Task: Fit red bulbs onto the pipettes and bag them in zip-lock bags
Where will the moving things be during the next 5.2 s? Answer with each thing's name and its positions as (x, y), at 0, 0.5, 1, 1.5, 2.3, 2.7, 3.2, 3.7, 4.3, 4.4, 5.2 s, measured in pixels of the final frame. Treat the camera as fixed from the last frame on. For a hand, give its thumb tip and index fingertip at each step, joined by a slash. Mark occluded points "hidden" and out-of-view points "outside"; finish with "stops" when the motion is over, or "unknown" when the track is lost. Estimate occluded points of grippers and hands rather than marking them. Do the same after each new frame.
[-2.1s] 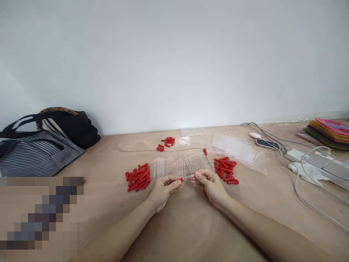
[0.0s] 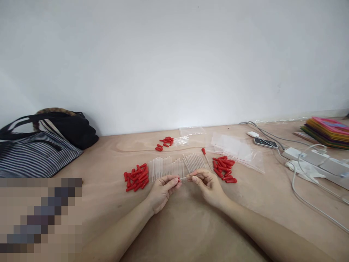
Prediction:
red rubber bulb: (179, 180) (179, 180) (174, 179) (175, 173) (201, 152) stops
clear glass pipette: (188, 177) (188, 178) (186, 178) (188, 173) (205, 160) stops
red rubber bulb: hidden hidden hidden hidden hidden hidden (215, 169) (187, 183) (176, 176) stops
left hand: (179, 180)/(178, 178) (182, 181)/(179, 179) (183, 179)/(181, 177) (178, 175)/(176, 173) (178, 179)/(176, 177) (176, 177)/(173, 176) (176, 178)/(174, 178) (189, 189)/(189, 182) (180, 180)/(179, 174) (180, 181)/(178, 176) (180, 182)/(180, 177)
right hand: (192, 177)/(191, 177) (192, 178)/(191, 178) (189, 177)/(189, 176) (194, 173)/(192, 173) (206, 160)/(209, 163) (216, 161)/(216, 163) (219, 173)/(220, 174) (187, 181)/(187, 187) (212, 170)/(214, 174) (213, 170)/(214, 174) (209, 172)/(211, 175)

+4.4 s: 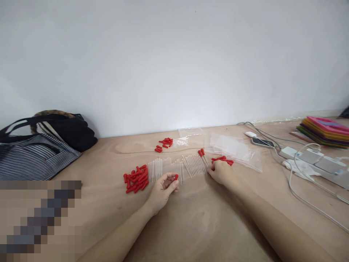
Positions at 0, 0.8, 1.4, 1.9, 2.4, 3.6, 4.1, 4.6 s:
clear glass pipette: hidden (203, 166) (190, 184) (189, 174) stops
right hand: (212, 171)/(213, 174) (208, 172)/(210, 175) (197, 192)/(201, 194) (191, 176)/(191, 174) (194, 171)/(194, 170) (191, 174)/(192, 173) stops

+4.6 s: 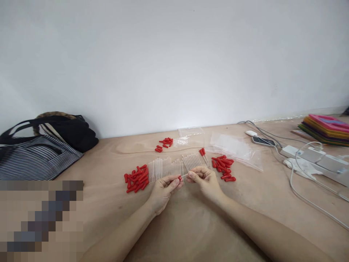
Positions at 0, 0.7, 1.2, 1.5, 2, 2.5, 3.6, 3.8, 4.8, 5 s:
red rubber bulb: (179, 178) (179, 178) (177, 177) (177, 178) (176, 180) (172, 179) (198, 154) stops
clear glass pipette: (187, 175) (187, 174) (185, 176) (185, 178) (185, 180) (186, 180) (203, 162) stops
left hand: (181, 181)/(180, 177) (181, 181)/(180, 178) (179, 177)/(178, 175) (179, 179)/(178, 177) (181, 182)/(181, 179) (181, 184)/(178, 180) (181, 186)/(179, 182) (182, 187)/(180, 183) (180, 185)/(179, 187) (181, 174)/(180, 174)
right hand: (189, 173)/(191, 174) (189, 175)/(191, 173) (189, 179)/(185, 178) (189, 183)/(184, 181) (187, 181)/(187, 179) (191, 181)/(190, 181) (206, 161)/(207, 167) (206, 162)/(207, 166) (221, 170)/(223, 171) (223, 169)/(224, 171)

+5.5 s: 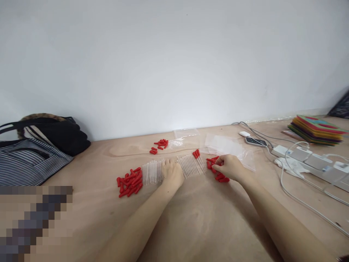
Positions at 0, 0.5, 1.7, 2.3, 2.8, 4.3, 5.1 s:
red rubber bulb: (214, 169) (207, 164) (189, 180) (188, 183) (189, 181) (198, 148) (198, 152)
clear glass pipette: hidden hidden (177, 185) (177, 187) (176, 183) (204, 165) (203, 162)
left hand: (181, 171)/(178, 171) (181, 170)/(179, 173) (175, 186)/(171, 190) (176, 186)/(173, 189) (174, 182)/(173, 185) (174, 181)/(172, 182) (177, 170)/(176, 173)
right hand: (216, 167)/(216, 169) (205, 167)/(208, 171) (187, 185)/(185, 181) (187, 186)/(185, 185) (186, 184)/(183, 183) (198, 159)/(203, 164) (211, 166)/(214, 166)

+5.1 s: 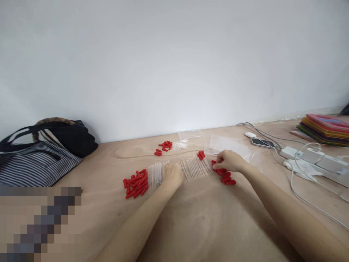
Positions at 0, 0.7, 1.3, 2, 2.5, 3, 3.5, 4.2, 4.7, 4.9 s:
red rubber bulb: hidden (227, 180) (183, 180) (188, 172) (189, 175) (190, 177) (192, 180) (192, 168) (192, 169) (190, 166)
clear glass pipette: hidden (182, 166) (170, 172) (180, 176) (180, 178) (181, 180) (182, 182) (185, 179) stops
left hand: (182, 172)/(181, 175) (185, 168)/(178, 175) (171, 173)/(171, 171) (177, 183)/(182, 177) (176, 183)/(183, 181) (176, 185)/(184, 184) (176, 185)/(184, 185) (187, 184)/(190, 186) (189, 186)/(191, 188) (190, 184)/(191, 190)
right hand: (216, 168)/(219, 168) (233, 184)/(229, 184) (182, 185)/(181, 182) (187, 175)/(186, 172) (188, 177)/(187, 176) (189, 179)/(187, 178) (189, 183)/(185, 181) (192, 175)/(189, 172) (190, 174)/(192, 182) (188, 176)/(186, 182)

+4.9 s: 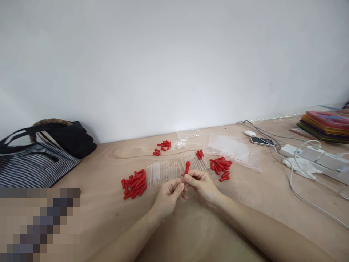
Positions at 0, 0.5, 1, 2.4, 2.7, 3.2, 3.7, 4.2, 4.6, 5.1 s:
red rubber bulb: (188, 167) (205, 147) (202, 152) stops
clear glass pipette: (184, 181) (209, 161) (209, 164) hidden hidden hidden hidden hidden hidden hidden
red rubber bulb: hidden hidden hidden (223, 177) (209, 169) (185, 176) (185, 180) (186, 184) (189, 183) (191, 184)
clear glass pipette: hidden hidden hidden hidden (177, 171) (170, 189) (175, 189) (177, 189) stops
left hand: (188, 184)/(189, 190) (179, 184)/(180, 182) (179, 185)/(180, 184) (183, 169)/(183, 170) (181, 169)/(177, 180) (173, 187)/(175, 191) (177, 190)/(177, 195) (176, 190)/(177, 198) (175, 191)/(177, 200) (178, 192)/(181, 199)
right hand: (186, 177)/(184, 182) (204, 152)/(209, 157) (203, 157)/(209, 159) (226, 179)/(226, 179) (211, 174)/(211, 171) (186, 179)/(183, 177) (186, 182)/(183, 179) (186, 185)/(184, 182) (185, 187)/(184, 185) (182, 191)/(184, 187)

